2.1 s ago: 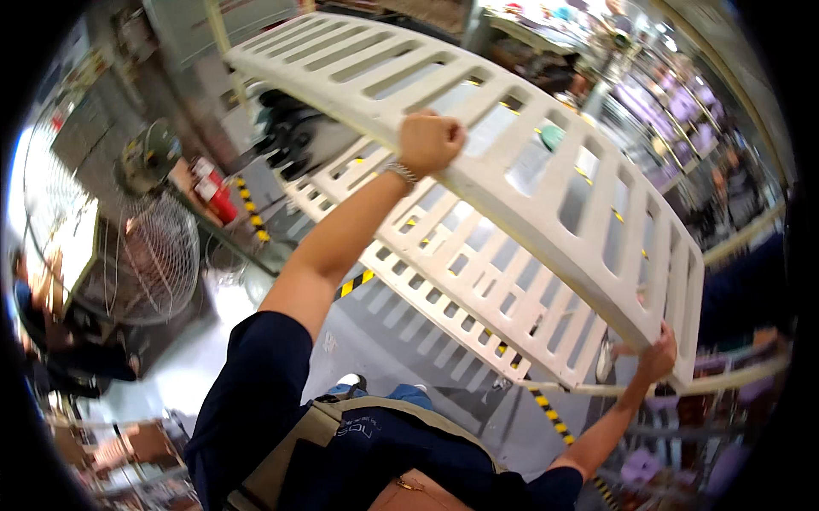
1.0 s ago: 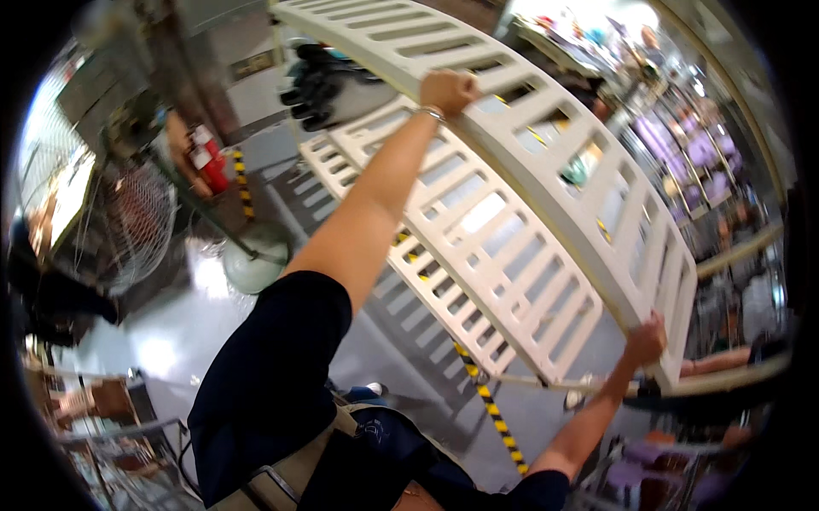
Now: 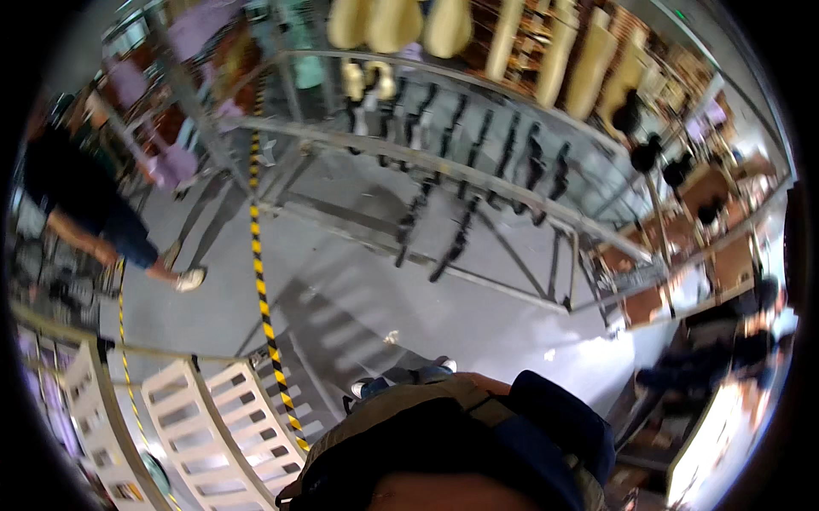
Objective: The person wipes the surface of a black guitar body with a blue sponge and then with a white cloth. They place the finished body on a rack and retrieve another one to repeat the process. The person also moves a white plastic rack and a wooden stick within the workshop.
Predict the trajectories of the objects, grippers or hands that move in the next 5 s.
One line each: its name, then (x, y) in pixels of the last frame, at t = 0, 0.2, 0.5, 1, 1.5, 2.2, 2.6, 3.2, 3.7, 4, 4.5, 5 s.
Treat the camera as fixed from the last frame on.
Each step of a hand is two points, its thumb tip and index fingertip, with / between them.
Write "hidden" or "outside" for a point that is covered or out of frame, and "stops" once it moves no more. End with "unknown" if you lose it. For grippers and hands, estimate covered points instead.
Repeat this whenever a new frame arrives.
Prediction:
metal guitar hanging rack: (435, 172) (435, 172) (435, 172) (435, 172) (675, 209) (696, 205) (666, 184) (680, 217) (683, 208) (673, 217) (600, 202) (683, 226)
left hand: (256, 416)/(251, 416) (305, 374)/(304, 376) (389, 312)/(385, 311) (651, 278)/(657, 268) (712, 241)/(709, 226) (703, 255)/(701, 251) (694, 253)/(696, 258) (694, 286)/(699, 297) (687, 305)/(691, 317) (683, 305)/(684, 318) (696, 310)/(674, 304) (704, 296)/(703, 313)
right hand: (456, 372)/(462, 371) (462, 376)/(467, 377) (521, 376)/(520, 383) (577, 379)/(572, 386) (672, 252)/(668, 250) (673, 131)/(675, 124) (662, 118)/(660, 120) (666, 130)/(661, 129) (669, 142)/(666, 139) (662, 139)/(659, 135) (665, 138)/(661, 132) (670, 144)/(666, 140)

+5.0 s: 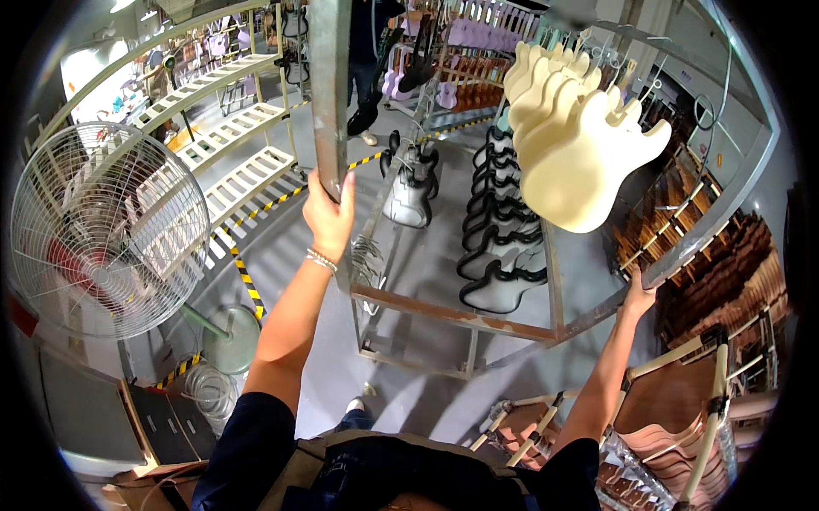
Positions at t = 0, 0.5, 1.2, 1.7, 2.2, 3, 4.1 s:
metal guitar hanging rack: (467, 204) (427, 198) (384, 198) (401, 193) (369, 180) (323, 160) (434, 141)
left hand: (350, 176)/(326, 166) (283, 151)/(261, 151) (254, 189)/(225, 188) (349, 240)/(320, 248) (318, 213)/(314, 207) (258, 179)/(244, 169) (268, 231)/(261, 227)
right hand: (637, 264)/(641, 269) (599, 255)/(599, 264) (526, 227)/(528, 232) (473, 208)/(482, 213) (366, 179)/(393, 172) (260, 185)/(270, 154) (522, 215)/(508, 222)

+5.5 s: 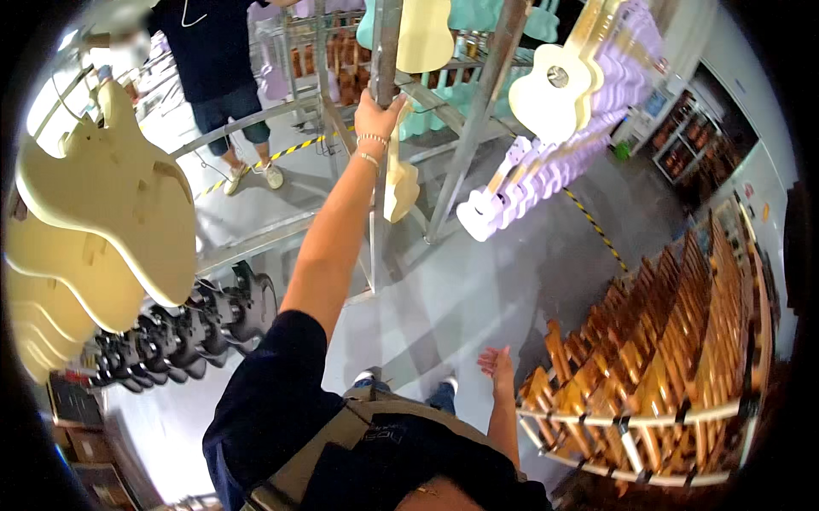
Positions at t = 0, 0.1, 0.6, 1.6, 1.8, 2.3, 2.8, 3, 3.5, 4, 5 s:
metal guitar hanging rack: (237, 249) (241, 256) (281, 274) (361, 431) (395, 452) (454, 409) (366, 470) (322, 497) (297, 483) (317, 496) outside
left hand: (406, 96)/(373, 84) (397, 97)/(372, 92) (424, 169)/(410, 169) outside outside outside outside unknown
right hand: (507, 333)/(484, 335) (511, 332)/(490, 337) (514, 267)/(499, 280) (443, 122)/(433, 119) (462, 155)/(462, 162) (493, 156)/(495, 165) (535, 142)/(529, 145) (546, 148)/(540, 152) (571, 175)/(569, 185) (605, 222)/(623, 209) outside

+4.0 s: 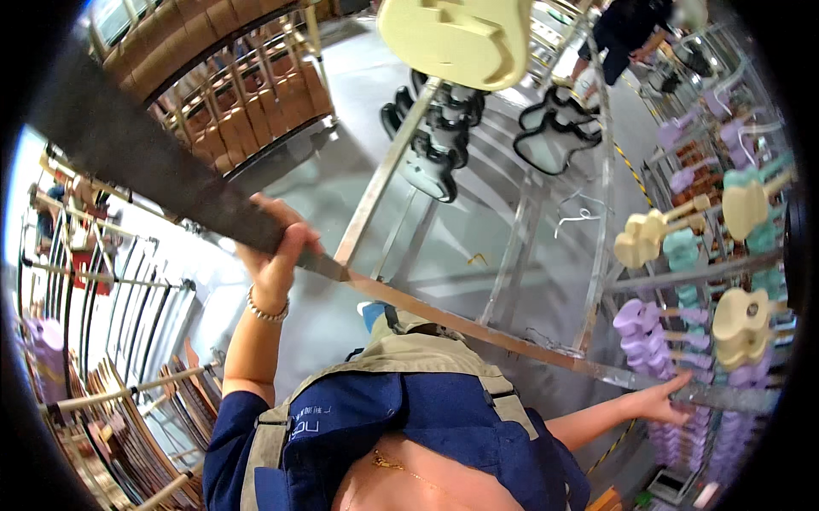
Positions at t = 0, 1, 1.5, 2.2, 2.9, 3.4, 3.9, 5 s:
metal guitar hanging rack: (480, 185) (367, 73) (552, 199) (552, 199) (552, 199) (529, 18) (540, 26) (566, 37)
left hand: (298, 227)/(286, 221) (246, 112)/(259, 118) (357, 95)/(359, 95) (425, 38)/(418, 43) (503, 2)/(503, 6) (527, 12)/(524, 18) (530, 22)/(533, 24) (578, 34)/(576, 38)
right hand: (689, 375)/(691, 392) (290, 277)/(303, 259) (331, 375)/(368, 378) (452, 78)/(458, 91) (482, 21)/(480, 26) (512, 11)/(513, 14) (518, 17)/(517, 18) (568, 38)/(562, 35)

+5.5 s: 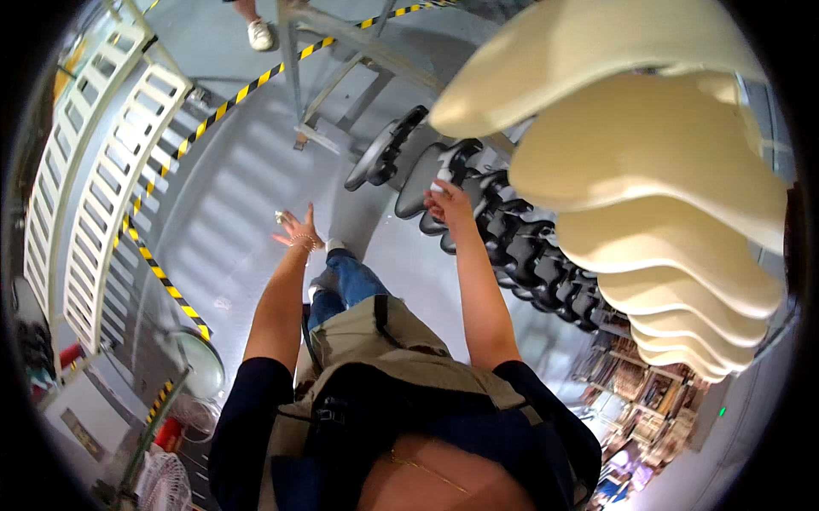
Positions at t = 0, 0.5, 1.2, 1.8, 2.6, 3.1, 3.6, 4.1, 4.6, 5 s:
black and silver guitar body: (429, 179) (394, 173) (376, 226) outside outside outside outside outside outside outside
left hand: (326, 233)/(306, 208) (399, 189)/(393, 161) (363, 257)/(346, 238) outside outside outside outside outside outside outside
right hand: (436, 184)/(433, 180) (423, 131)/(419, 136) (414, 149)/(412, 146) (319, 363)/(330, 352) outside outside outside outside outside outside

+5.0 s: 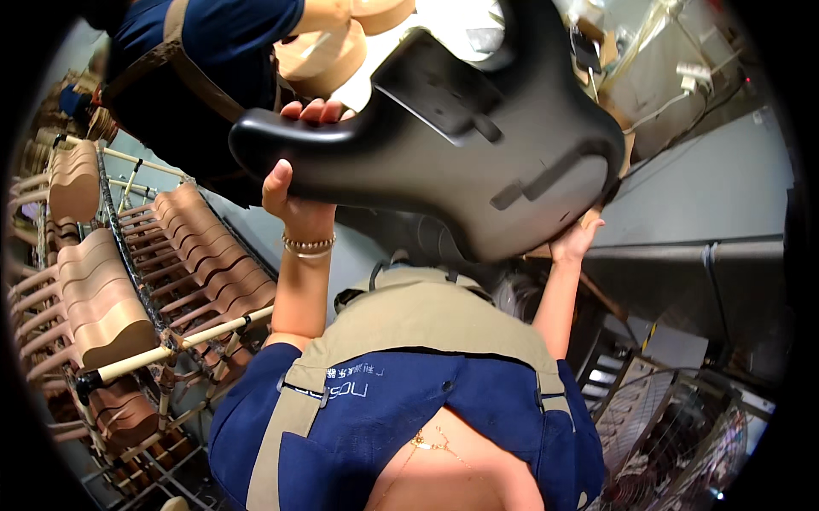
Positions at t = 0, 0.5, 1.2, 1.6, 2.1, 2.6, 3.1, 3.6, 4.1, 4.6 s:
black and silver guitar body: (473, 147) (479, 116) (460, 67) (463, 55) (460, 84) (433, 105) (421, 122) (457, 131) (477, 172) (475, 195)
left hand: (276, 169)/(295, 107) (287, 89)/(303, 57) (244, 55)/(288, 26) (234, 55)/(278, 20) (542, 82)/outside (370, 31)/(329, 10) (250, 171)/(271, 88) (295, 172)/(310, 143) (301, 158)/(328, 143) (328, 199)/(345, 162)
right hand: (601, 216)/(569, 193) (557, 164)/(548, 149) (654, 45)/(604, 24) (650, 39)/(595, 21) (623, 95)/(573, 65) (551, 143)/(540, 133) (533, 160)/(514, 158) (599, 187)/(577, 169) (634, 198)/(583, 172) (582, 272)/(566, 255)

